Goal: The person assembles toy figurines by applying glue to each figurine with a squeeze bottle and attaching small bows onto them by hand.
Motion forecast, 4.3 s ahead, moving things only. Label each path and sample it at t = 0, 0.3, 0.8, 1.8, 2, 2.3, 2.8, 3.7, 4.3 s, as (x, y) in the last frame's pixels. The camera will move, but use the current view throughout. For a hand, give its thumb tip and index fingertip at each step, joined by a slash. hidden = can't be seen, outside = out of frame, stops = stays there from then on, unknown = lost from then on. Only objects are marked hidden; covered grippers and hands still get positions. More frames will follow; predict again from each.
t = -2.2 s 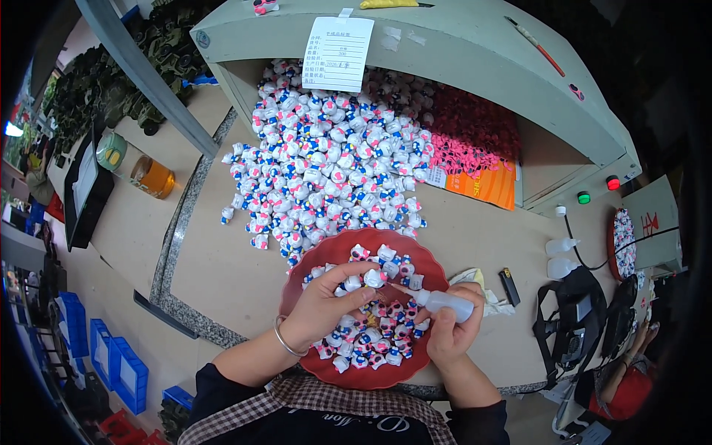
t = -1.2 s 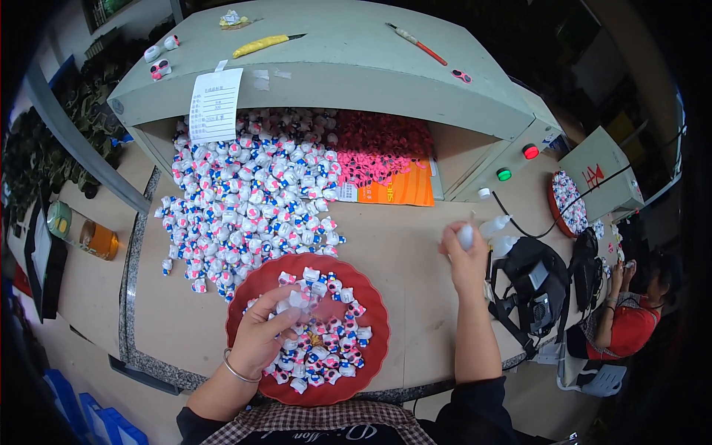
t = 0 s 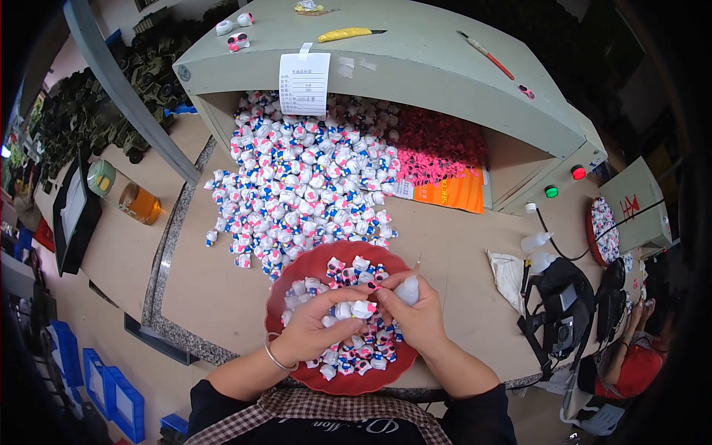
translucent glue squeeze bottle: (408, 289) (407, 288) (398, 298) (417, 274) (408, 280) (388, 291) (413, 301) stops
white and blue cat figurine: (343, 310) (343, 312) (341, 302) (335, 290) (343, 293) (350, 296) (348, 282) stops
small pink bow: (374, 286) (374, 287) (365, 305) hidden hidden hidden hidden hidden hidden
left hand: (355, 323)/(364, 295) (353, 325)/(364, 296) (355, 309)/(360, 284) (343, 301)/(350, 273) (350, 302)/(354, 276) (351, 304)/(353, 278) (343, 294)/(350, 268) (337, 290)/(345, 268) (336, 291)/(346, 269)
right hand: (382, 292)/(384, 287) (381, 291)/(383, 290) (372, 309)/(377, 306) (403, 281)/(408, 261) (396, 291)/(404, 250) (376, 304)/(387, 268) (408, 309)/(417, 290) stops

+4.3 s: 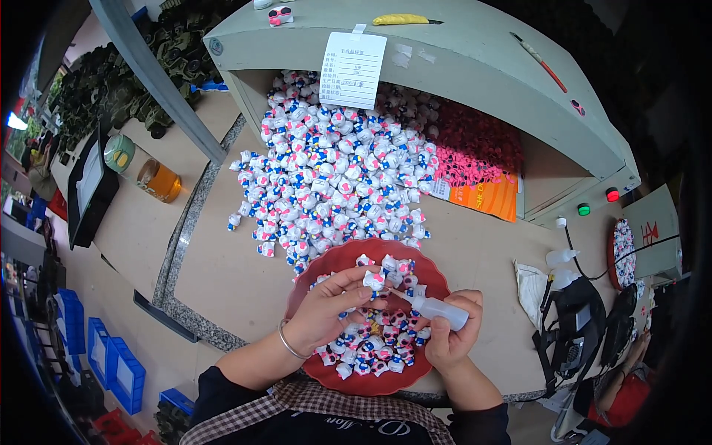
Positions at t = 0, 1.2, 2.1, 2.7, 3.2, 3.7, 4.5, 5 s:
translucent glue squeeze bottle: (442, 311) (439, 310) (442, 313) (440, 313) (484, 265) (447, 179) (441, 297) (433, 307)
white and blue cat figurine: (374, 280) (376, 282) (379, 285) (377, 283) (377, 286) (375, 284) (385, 302) (388, 308)
small pink bow: hidden hidden hidden hidden hidden hidden (402, 289) (402, 305)
left hand: (365, 290)/(376, 267) (367, 292)/(378, 269) (373, 297)/(377, 270) (373, 298)/(376, 269) (371, 299)/(375, 271) (369, 296)/(373, 270) (377, 313)/(389, 288) (380, 319)/(392, 293)
right hand: (436, 317)/(449, 300) (432, 317)/(446, 299) (436, 318)/(449, 300) (434, 318)/(447, 301) (472, 266)/(482, 250) (450, 184)/(459, 181) (410, 295)/(411, 287) (405, 308)/(413, 302)

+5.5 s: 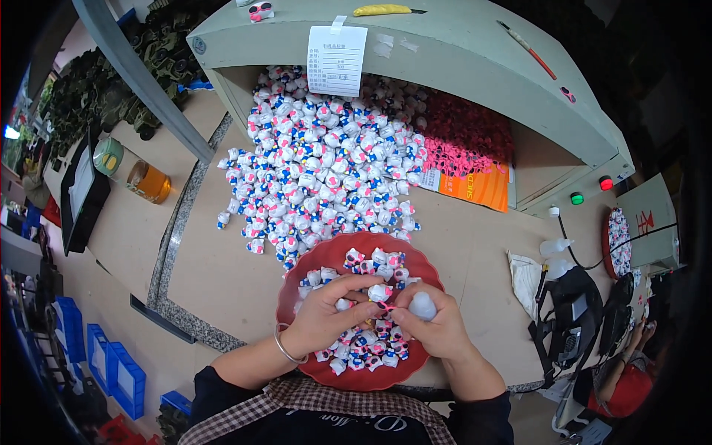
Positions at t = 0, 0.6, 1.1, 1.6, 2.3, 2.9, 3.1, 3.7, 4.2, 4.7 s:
translucent glue squeeze bottle: (423, 306) (409, 299) (434, 278) (412, 286) (431, 293) (437, 308) stops
white and blue cat figurine: (344, 304) (339, 300) (340, 293) (356, 288) (355, 275) (363, 276) (362, 276) (367, 279) stops
left hand: (371, 309)/(379, 281) (368, 300)/(376, 281) (367, 302)/(376, 271) (353, 289)/(370, 278) (359, 290)/(367, 268) (359, 289)/(365, 256) (358, 288)/(365, 259) (360, 290)/(370, 262) stops
right hand: (397, 309)/(401, 304) (381, 301)/(385, 288) (414, 284)/(421, 271) (397, 298)/(405, 259) (437, 300)/(440, 284) (428, 315)/(440, 296) (428, 313)/(441, 295) (423, 311)/(439, 292) (420, 314)/(433, 296) (429, 314)/(440, 294)

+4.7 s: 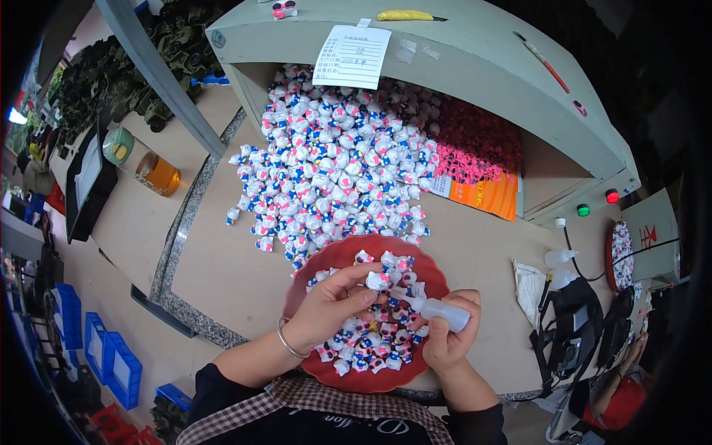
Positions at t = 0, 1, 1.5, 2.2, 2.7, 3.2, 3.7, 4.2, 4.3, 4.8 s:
translucent glue squeeze bottle: (443, 313) (438, 314) (463, 292) (454, 172) (459, 180) (453, 193) (445, 184) (453, 185) (456, 183) (431, 277)
right hand: (437, 319)/(448, 300) (432, 318)/(441, 300) (462, 296)/(472, 276) (453, 181)/(462, 175) (462, 187)/(460, 175) (448, 195)/(455, 186) (440, 187)/(448, 176) (455, 191)/(461, 183) (456, 187)/(462, 180) (407, 279)/(414, 271)

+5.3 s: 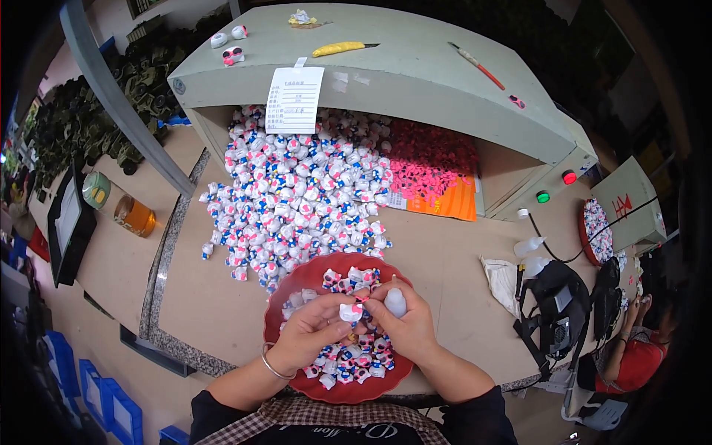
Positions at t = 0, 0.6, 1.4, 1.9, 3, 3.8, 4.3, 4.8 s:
translucent glue squeeze bottle: (396, 301) (396, 306) (388, 305) (397, 297) (404, 282) (402, 305) stops
handful of cat figurines: hidden hidden hidden hidden (263, 299) (325, 303) hidden hidden
small pink bow: (360, 300) (363, 317) (356, 312) hidden hidden hidden hidden hidden
left hand: (345, 325)/(354, 301) (349, 322)/(354, 292) (346, 317)/(355, 296) (335, 322)/(337, 290) (252, 277)/(260, 257) (339, 302)/(341, 273) stops
right hand: (369, 302)/(375, 298) (374, 321)/(380, 317) (361, 315)/(364, 302) (379, 301)/(383, 281) (391, 289)/(394, 268) (397, 312)/(409, 296) (402, 314)/(413, 297) (405, 312)/(413, 296)

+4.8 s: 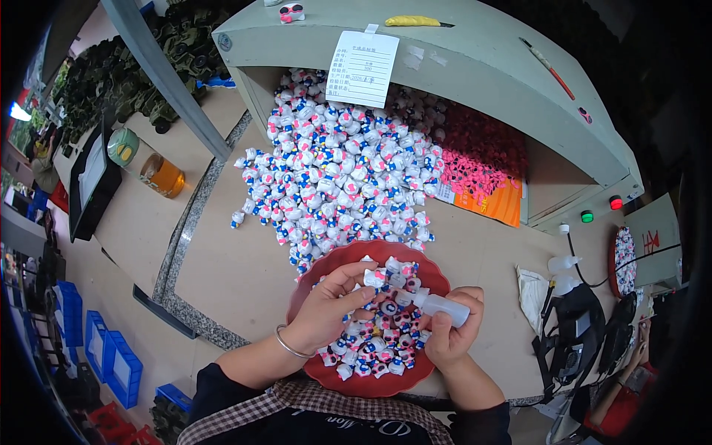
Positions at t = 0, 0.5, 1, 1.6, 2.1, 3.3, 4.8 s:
translucent glue squeeze bottle: (443, 308) (439, 310) (442, 310) (438, 310) (439, 311) (455, 290) (425, 307)
white and blue cat figurine: (375, 278) (377, 280) (375, 279) (382, 285) (378, 281) (389, 305) (390, 304)
handful of cat figurines: hidden hidden hidden (359, 296) (355, 293) (363, 311) (361, 309)
small pink bow: hidden hidden hidden hidden hidden (417, 284) (393, 310)
left hand: (369, 292)/(375, 266) (372, 294)/(377, 265) (370, 293)/(374, 266) (377, 300)/(380, 269) (375, 296)/(379, 266) (381, 316)/(395, 290) (385, 316)/(395, 289)
right hand: (441, 314)/(451, 298) (435, 317)/(446, 300) (439, 314)/(451, 298) (434, 316)/(445, 300) (435, 316)/(447, 302) (437, 281)/(434, 276) (401, 310)/(406, 306)

